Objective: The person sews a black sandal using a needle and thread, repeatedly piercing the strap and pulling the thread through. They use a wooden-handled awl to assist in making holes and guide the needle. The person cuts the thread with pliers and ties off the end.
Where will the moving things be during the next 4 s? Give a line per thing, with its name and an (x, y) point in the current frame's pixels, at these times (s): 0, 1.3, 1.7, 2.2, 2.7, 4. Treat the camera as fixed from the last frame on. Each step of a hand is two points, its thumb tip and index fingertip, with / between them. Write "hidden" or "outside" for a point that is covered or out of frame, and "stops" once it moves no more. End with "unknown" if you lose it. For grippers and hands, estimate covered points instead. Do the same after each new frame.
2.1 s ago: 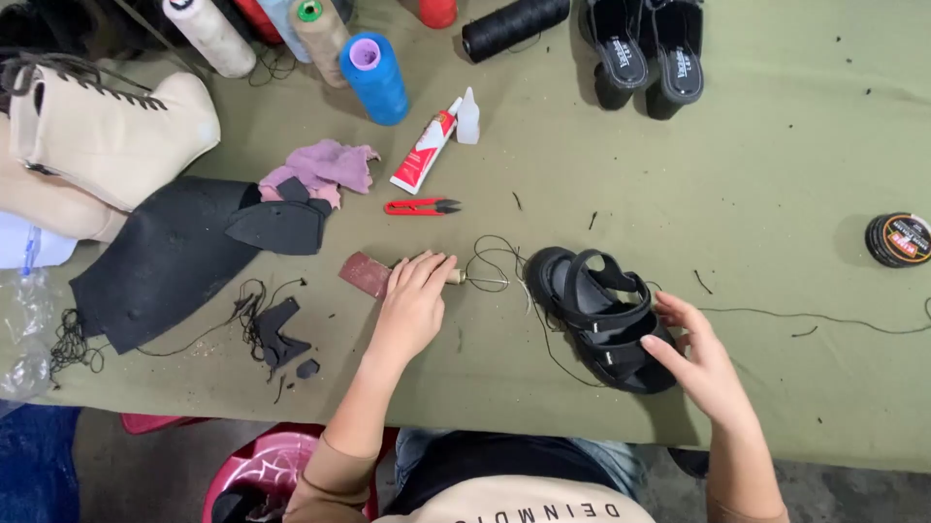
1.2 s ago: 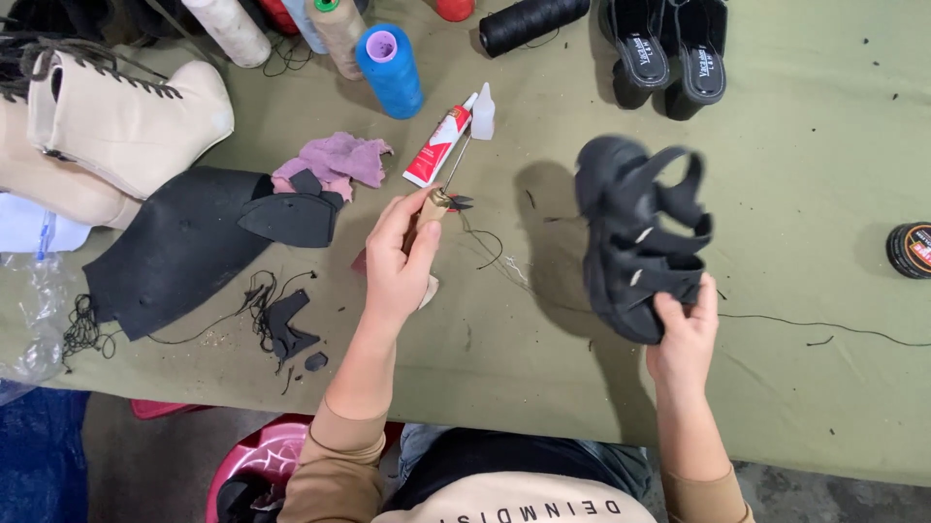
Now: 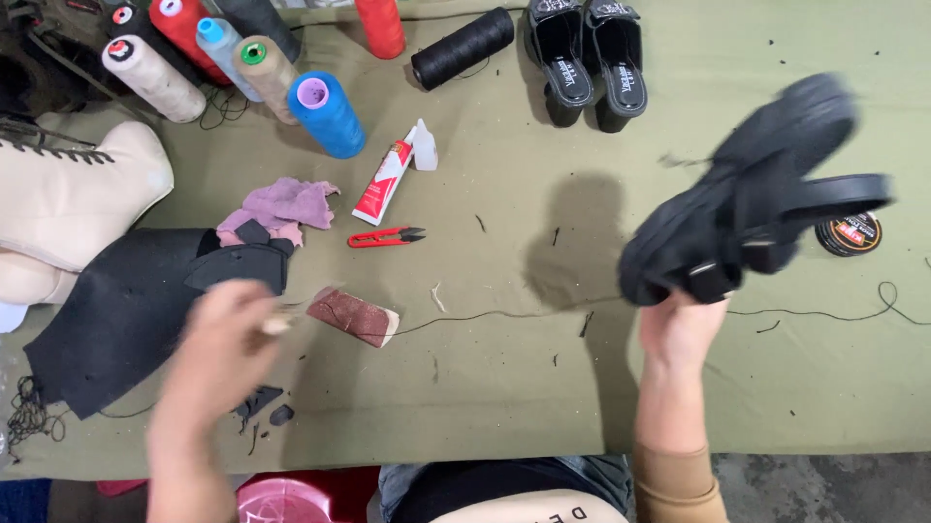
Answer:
black strapped sandal: (742, 196) hidden (480, 296) (492, 255) (490, 245) (485, 244)
wooden-handled awl: (274, 324) (277, 312) (419, 274) (423, 232) (419, 207) (449, 246)
long black thread: (582, 309) (652, 288) (661, 317) (589, 322) (617, 319) (591, 405)
left hand: (271, 338)/(282, 316) (325, 325)/(302, 329) (445, 285)/(417, 237) (450, 240)/(409, 196) (449, 214)/(420, 177) (469, 253)/(456, 232)
right hand: (682, 254)/(720, 213) (895, 395)/(875, 416) (520, 340)/(516, 291) (588, 331)/(574, 338) (651, 327)/(646, 293) (597, 420)/(590, 431)

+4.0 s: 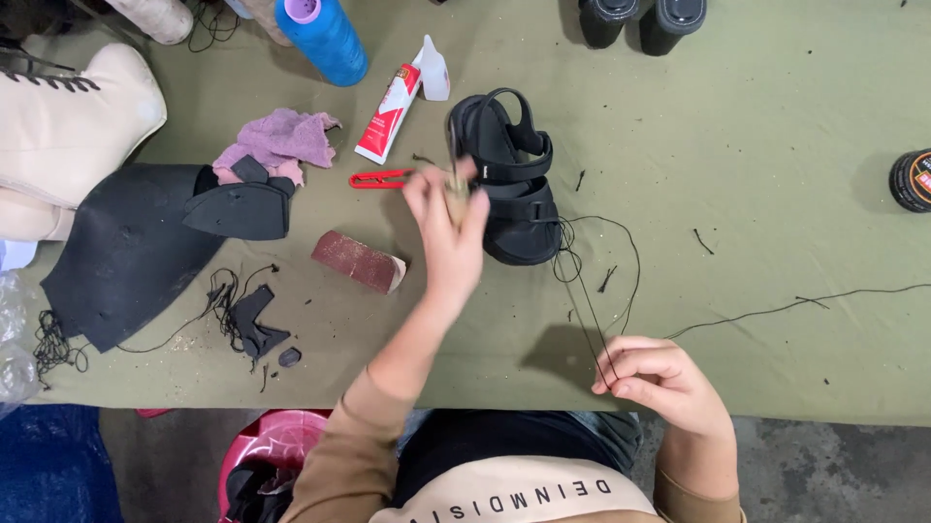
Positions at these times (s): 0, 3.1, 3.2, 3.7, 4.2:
wooden-handled awl: (457, 189) (253, 325) (260, 325) (243, 290) (326, 321)
long black thread: (605, 370) (569, 265) (569, 264) (567, 269) (558, 255)
left hand: (480, 197)/(466, 173) (287, 346)/(291, 305) (289, 346)/(293, 306) (272, 300)/(265, 269) (338, 340)/(358, 302)
right hand: (611, 386)/(602, 396) (903, 332)/(896, 354) (879, 303)/(852, 310) (785, 249)/(799, 245) (564, 266)/(562, 250)

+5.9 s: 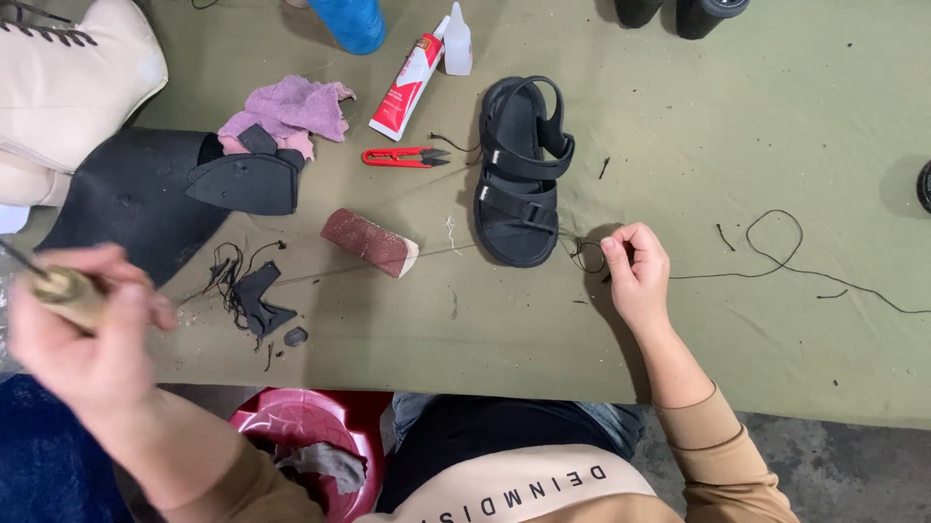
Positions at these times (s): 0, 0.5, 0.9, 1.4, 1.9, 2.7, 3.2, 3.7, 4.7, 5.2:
black strapped sandal: (521, 171) (521, 171) (531, 189) (534, 189) (534, 190) (526, 197) stops
wooden-handled awl: (58, 289) (65, 124) (575, 87) (581, 107) (581, 112) (584, 118) stops
long black thread: (589, 251) (594, 247) (592, 242) (602, 241) (610, 244) (578, 247) (568, 247) (572, 242) (607, 250) (617, 257)
left hand: (131, 279)/(114, 258) (138, 143)/(137, 121) (565, 113)/(561, 91) (565, 124)/(557, 128) (563, 129)/(554, 132) (566, 135)/(561, 129) stops
right hand: (609, 238)/(613, 254) (607, 244)/(616, 266) (630, 253)/(628, 269) (664, 233)/(658, 256) (671, 226)/(667, 253) (579, 254)/(599, 246) (567, 252)/(591, 232) (575, 244)/(572, 258) (628, 254)/(615, 250) (733, 273)/(728, 242)

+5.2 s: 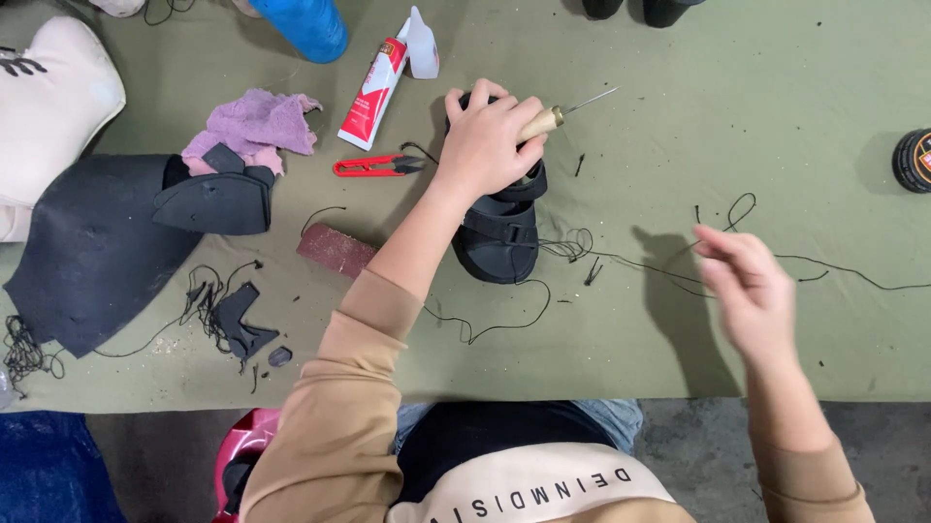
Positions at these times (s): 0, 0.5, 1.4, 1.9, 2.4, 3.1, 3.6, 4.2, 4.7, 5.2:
black strapped sandal: (498, 199) (493, 197) (493, 184) (493, 184) (495, 176) (500, 176) stops
wooden-handled awl: (548, 119) (546, 117) (378, 127) (386, 139) stops
long black thread: (596, 254) (600, 257) (582, 262) (561, 278) (564, 254) (547, 255) (547, 244) (541, 248) (550, 245) (548, 254)
left hand: (536, 136)/(528, 129) (533, 135)/(526, 126) (384, 156)/(368, 127) (512, 296)/(503, 291) (529, 296)/(525, 293) (415, 273)/(437, 267) (265, 276)/(284, 296) (245, 271)/(271, 292) (250, 268)/(265, 279) (486, 264)/(497, 246)
right hand: (712, 264)/(705, 232) (915, 320)/(922, 297) (590, 271)/(591, 268) (536, 158)/(550, 106) (514, 147)/(520, 129) (505, 146)/(524, 103) (506, 145)/(514, 110) (507, 144)/(512, 124) (514, 137)/(521, 97) (547, 259)/(547, 232)

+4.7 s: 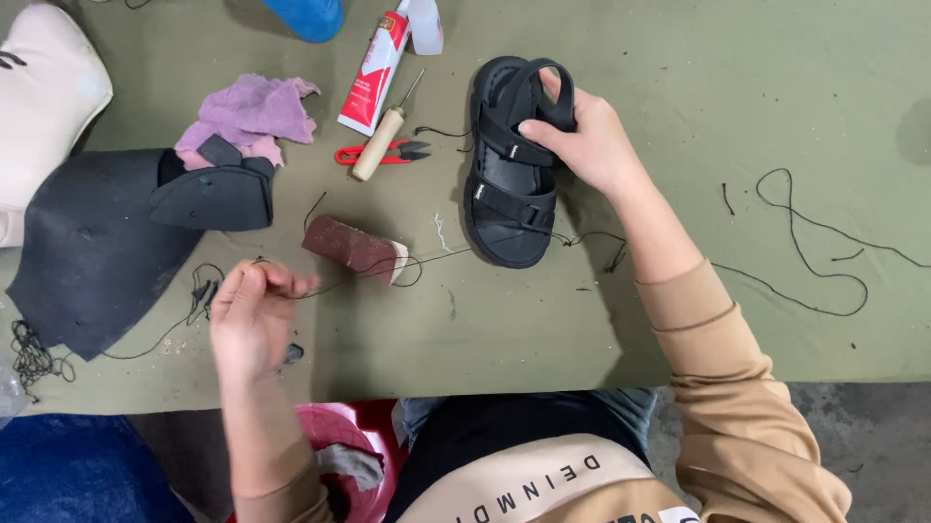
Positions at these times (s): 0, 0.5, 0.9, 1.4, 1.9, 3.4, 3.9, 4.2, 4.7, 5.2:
wooden-handled awl: (388, 128) (388, 128) (388, 128) (388, 128) (388, 128) (388, 128) (388, 128) (388, 128) (400, 124) (444, 174)
long black thread: (570, 240) (563, 244) (571, 243) (584, 236) (572, 239) (600, 208) (597, 215) stops
left hand: (256, 275)/(272, 285) (502, 261)/(513, 242) (505, 250)/(503, 258) (547, 281)/(541, 287) (485, 237)/(484, 246) (68, 278)/(93, 277) (231, 196)/(207, 170) (403, 129)/(367, 93) (399, 137)/(392, 99) (435, 212)/(445, 168)
right hand: (528, 124)/(534, 79) (565, 252)/(565, 224) (579, 245)/(581, 259) (656, 195)/(640, 216) (656, 205)/(640, 231) unknown

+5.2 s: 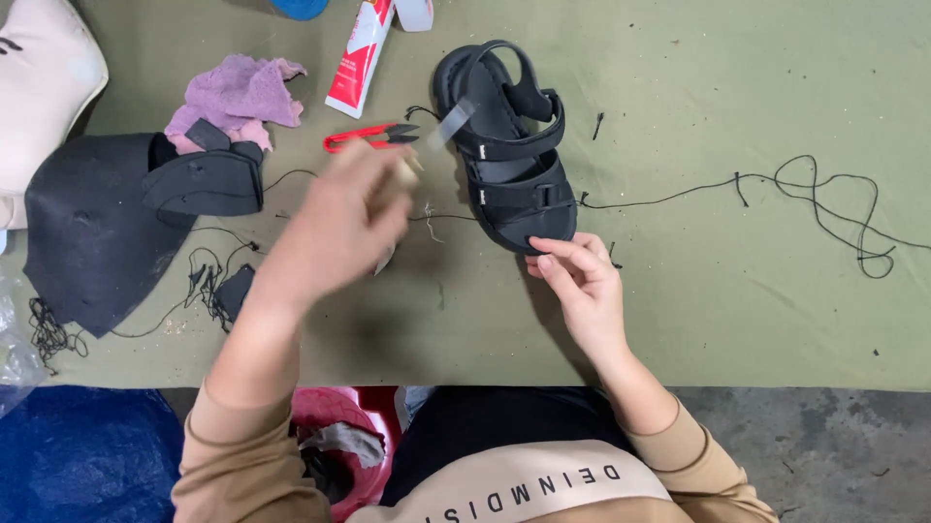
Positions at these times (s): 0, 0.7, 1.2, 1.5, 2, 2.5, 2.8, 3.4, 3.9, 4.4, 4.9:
wooden-handled awl: (410, 163) (514, 233) (524, 230) (524, 231) (519, 236) (520, 234) (522, 233) (536, 234) (549, 230) (553, 231) (568, 224)
left hand: (399, 204)/(411, 156) (501, 253)/(483, 256) (508, 248)/(493, 254) (509, 251)/(492, 255) (507, 257)/(492, 256) (507, 254)/(495, 243) (504, 255)/(495, 238) (498, 250)/(495, 247) (498, 247)/(500, 250) (515, 240)/(499, 243) (526, 237)/(514, 236)
right hand: (546, 259)/(536, 242) (553, 235)/(588, 227) (557, 234)/(582, 227) (558, 234)/(583, 228) (557, 234)/(582, 229) (558, 235)/(583, 229) (558, 235)/(583, 229) (560, 235)/(585, 230) (563, 236)/(575, 229) (565, 237)/(576, 223) (556, 241)/(580, 219)

